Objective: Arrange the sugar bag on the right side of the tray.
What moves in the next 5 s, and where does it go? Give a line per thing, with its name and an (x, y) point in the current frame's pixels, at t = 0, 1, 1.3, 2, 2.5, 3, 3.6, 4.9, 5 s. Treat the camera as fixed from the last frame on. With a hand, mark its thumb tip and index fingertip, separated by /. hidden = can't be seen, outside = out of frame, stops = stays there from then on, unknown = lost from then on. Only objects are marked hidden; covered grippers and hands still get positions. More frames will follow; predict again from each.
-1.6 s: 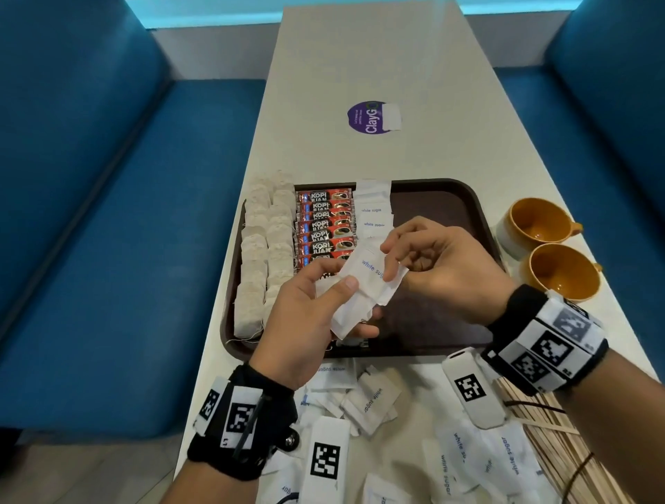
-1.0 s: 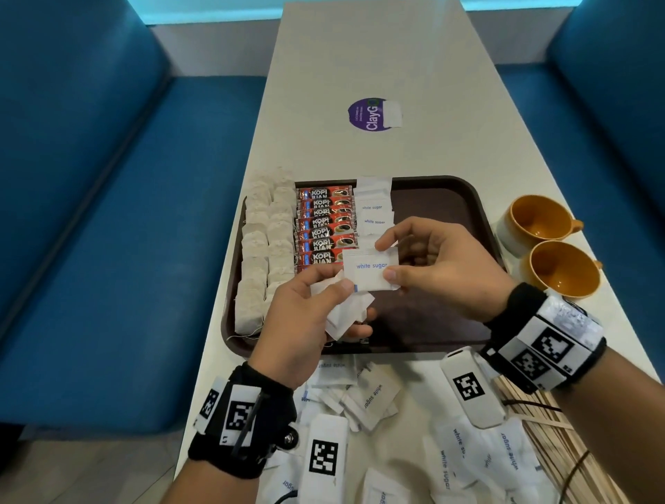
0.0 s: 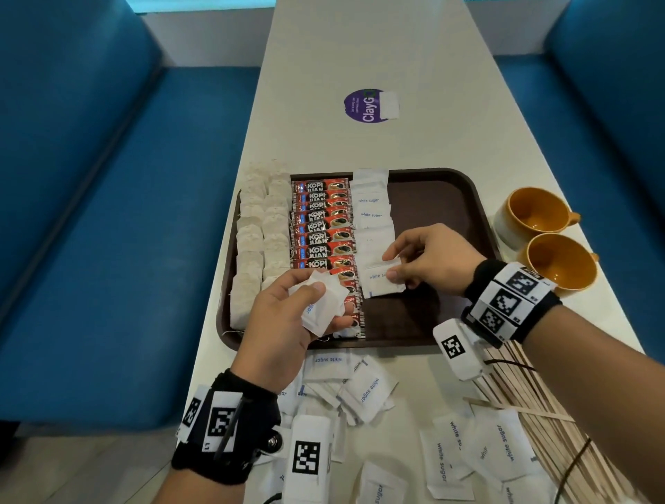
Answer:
white sugar packet: hidden hidden hidden (379, 244) (368, 270) (390, 246) (380, 276) hidden hidden
white sugar packet: hidden hidden hidden hidden hidden hidden (323, 288) (365, 264) (365, 264)
small stack of white sugar packets: (323, 301) (323, 294) (322, 289) (340, 296) (337, 290) (335, 281) (320, 288) (321, 279) (320, 281)
left hand: (320, 286)/(323, 274) (321, 279)/(323, 267) (316, 295)/(324, 266) (336, 270)/(347, 269) (350, 280)/(342, 264) (339, 278)/(340, 263) (318, 297)/(326, 271) (345, 276)/(333, 261) (345, 278)/(329, 264)
right hand: (390, 278)/(390, 265) (375, 284)/(373, 248) (370, 266)/(378, 239) (386, 255)/(390, 246) (398, 271)/(375, 264) (408, 251)/(405, 230) (396, 286)/(394, 262) (367, 271)/(368, 263) (367, 277)/(367, 259)

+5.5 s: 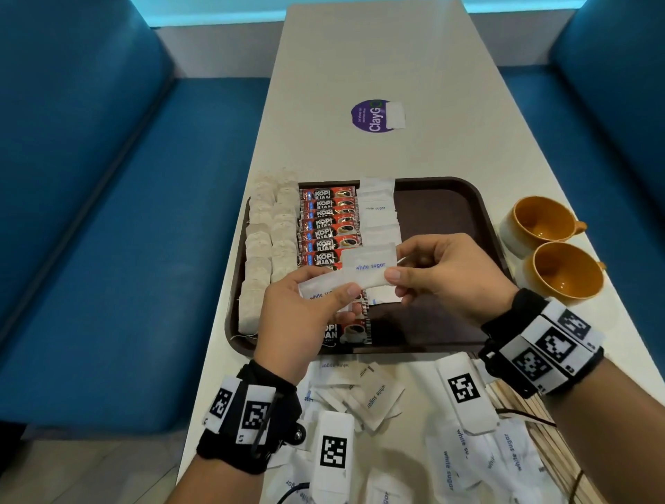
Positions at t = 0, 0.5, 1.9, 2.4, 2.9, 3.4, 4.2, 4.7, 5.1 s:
white sugar packet: (370, 266) (393, 298) (388, 312) (388, 312) (388, 312) hidden hidden hidden hidden
small stack of white sugar packets: (326, 287) (316, 288) (376, 288) (381, 281) (396, 312) (393, 308) (394, 321) stops
bunch of white sugar packets: (363, 388) (363, 388) (363, 388) (363, 388) (363, 388) (363, 388) (352, 412) (354, 403) (366, 396)
left hand: (356, 286)/(338, 274) (320, 298)/(318, 274) (346, 290)/(340, 278) (358, 296)/(343, 281) (361, 319)/(368, 308) (389, 346)/(387, 321) (331, 418)/(342, 377) (347, 411)/(344, 363) (352, 410)/(357, 366)
right hand: (389, 275)/(389, 266) (405, 299)/(410, 293) (382, 282)/(380, 274) (388, 278)/(385, 268) (404, 315)/(405, 300) (395, 315)/(405, 290) (356, 443)/(361, 378) (353, 418)/(363, 373) (398, 396)/(380, 380)

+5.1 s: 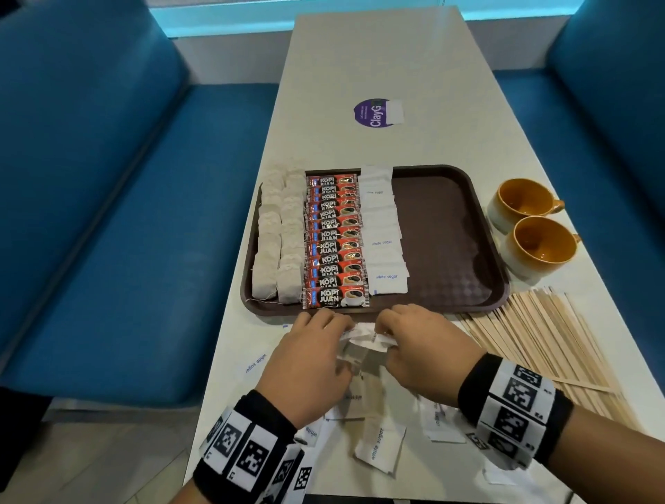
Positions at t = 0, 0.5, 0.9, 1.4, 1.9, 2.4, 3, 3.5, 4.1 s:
bunch of white sugar packets: (363, 337) (373, 320) (345, 306) (353, 296) (366, 296) (356, 290) (360, 291) (347, 271) (346, 282)
white sugar packet: hidden hidden hidden hidden hidden (383, 278) (385, 260) (391, 264) (389, 285)
left hand: (352, 358)/(357, 322) (354, 324)/(352, 320) (328, 295)/(330, 298) (336, 281)/(343, 282) (349, 286)/(345, 283) (361, 282)/(350, 272) (352, 282)/(366, 252) (365, 281)/(350, 255) (353, 299)/(362, 288)
right hand: (391, 344)/(377, 333) (399, 320)/(378, 318) (407, 300)/(394, 297) (419, 280)/(401, 270) (389, 281)/(369, 275) (389, 280)/(383, 260) (409, 283)/(394, 282) (402, 267)/(398, 242) (397, 288)/(395, 275)

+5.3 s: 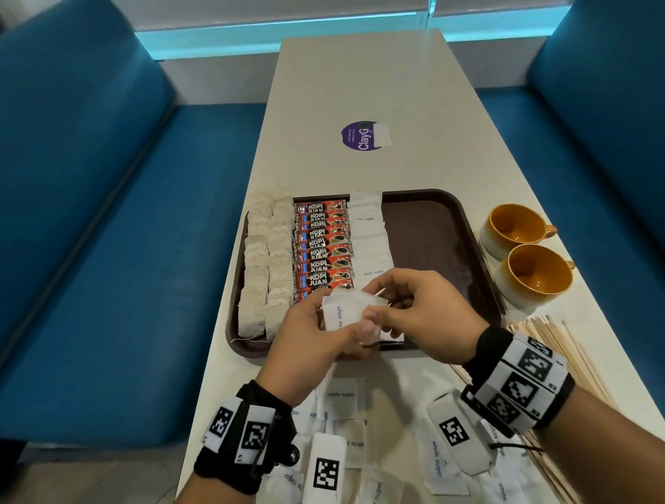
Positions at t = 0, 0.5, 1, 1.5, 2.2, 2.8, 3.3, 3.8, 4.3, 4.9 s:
bunch of white sugar packets: (349, 314) (334, 310) (333, 305) (331, 304) (338, 324) (361, 338) (349, 332) (356, 331) (354, 317) (348, 312)
white sugar packet: hidden (370, 290) (368, 325) (375, 318) (385, 326) (383, 319) (382, 326) stops
left hand: (368, 327)/(358, 298) (341, 304)/(348, 290) (350, 320)/(346, 291) (365, 308)/(347, 289) (352, 329)/(354, 322) (367, 349)/(378, 336) (363, 341)/(368, 320) (367, 339)/(364, 307) (368, 329)/(373, 300) (359, 322)/(364, 286)
right hand: (365, 314)/(365, 298) (389, 291)/(389, 284) (402, 312)/(379, 314) (390, 309)/(389, 308) (395, 326)/(392, 313) (391, 320)/(388, 301) (390, 318)/(389, 315) (388, 315)/(393, 284) (393, 289)/(395, 263) (390, 277)/(393, 252)

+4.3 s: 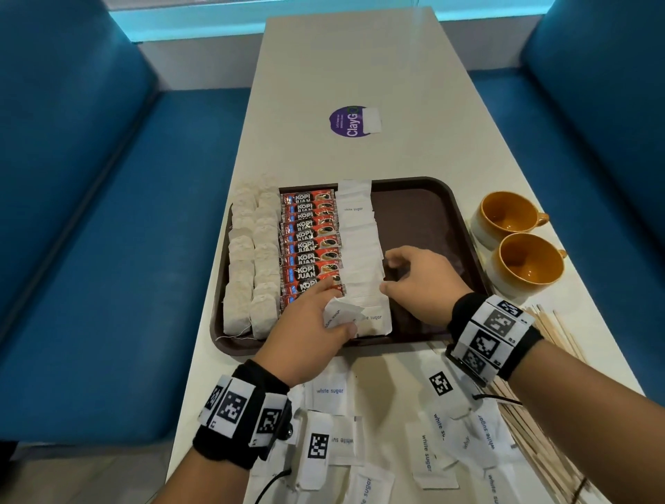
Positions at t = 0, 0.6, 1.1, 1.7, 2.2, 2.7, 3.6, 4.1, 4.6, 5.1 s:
bunch of white sugar packets: (342, 312) (336, 306) (325, 317) (317, 326) (311, 329) (300, 349) (293, 352) (340, 314) (326, 324) (335, 307)
white sugar packet: hidden hidden hidden hidden hidden hidden hidden hidden (368, 320) (375, 308)
left hand: (357, 324)/(362, 293) (348, 317)/(352, 279) (336, 326)/(340, 294) (316, 336)/(326, 314) (317, 337)/(324, 315) (310, 358)/(317, 332) (305, 360)/(306, 340) (366, 343)/(362, 301) (329, 324)/(334, 298) (355, 318)/(352, 287)
right hand: (382, 282)/(385, 255) (379, 269)/(382, 243) (360, 277)/(351, 262) (320, 297)/(322, 280) (331, 290)/(324, 270) (332, 300)/(321, 296) (336, 317)/(331, 320) (349, 330)/(363, 302) (373, 316)/(367, 294) (411, 307)/(387, 306)

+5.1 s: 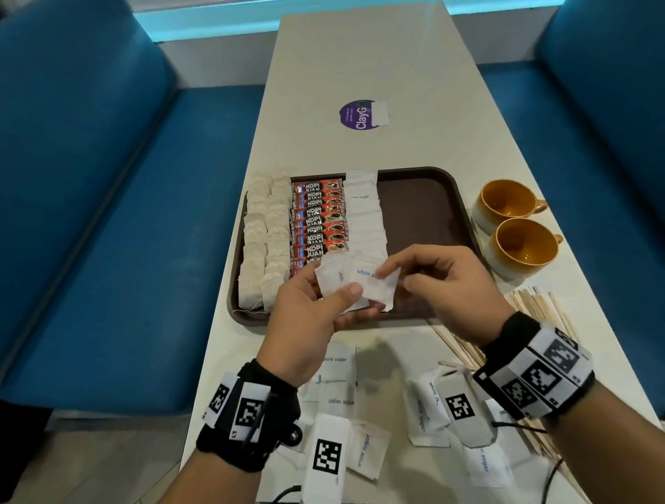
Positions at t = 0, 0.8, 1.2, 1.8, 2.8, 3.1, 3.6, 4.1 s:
bunch of white sugar packets: (339, 279) (317, 266) (322, 252) (329, 247) (350, 233) (348, 237) (339, 232) (331, 244)
white sugar packet: (374, 279) (411, 148) (395, 177) (392, 175) (386, 162) stops
white sugar packet: hidden hidden hidden hidden (376, 233) (374, 235) (373, 230) (398, 181)
left hand: (357, 288)/(355, 261) (328, 267)/(330, 251) (330, 260)/(338, 241) (330, 260)/(341, 238) (362, 239)/(368, 226) (368, 247)/(364, 226) (364, 236)/(357, 224) (343, 253)/(348, 243)
right hand: (408, 281)/(385, 277) (417, 153)/(420, 148) (405, 174)/(400, 169) (393, 164)/(410, 149) (403, 241)/(375, 240) (380, 219)/(378, 199) (385, 234)/(379, 223) (405, 181)/(412, 175)

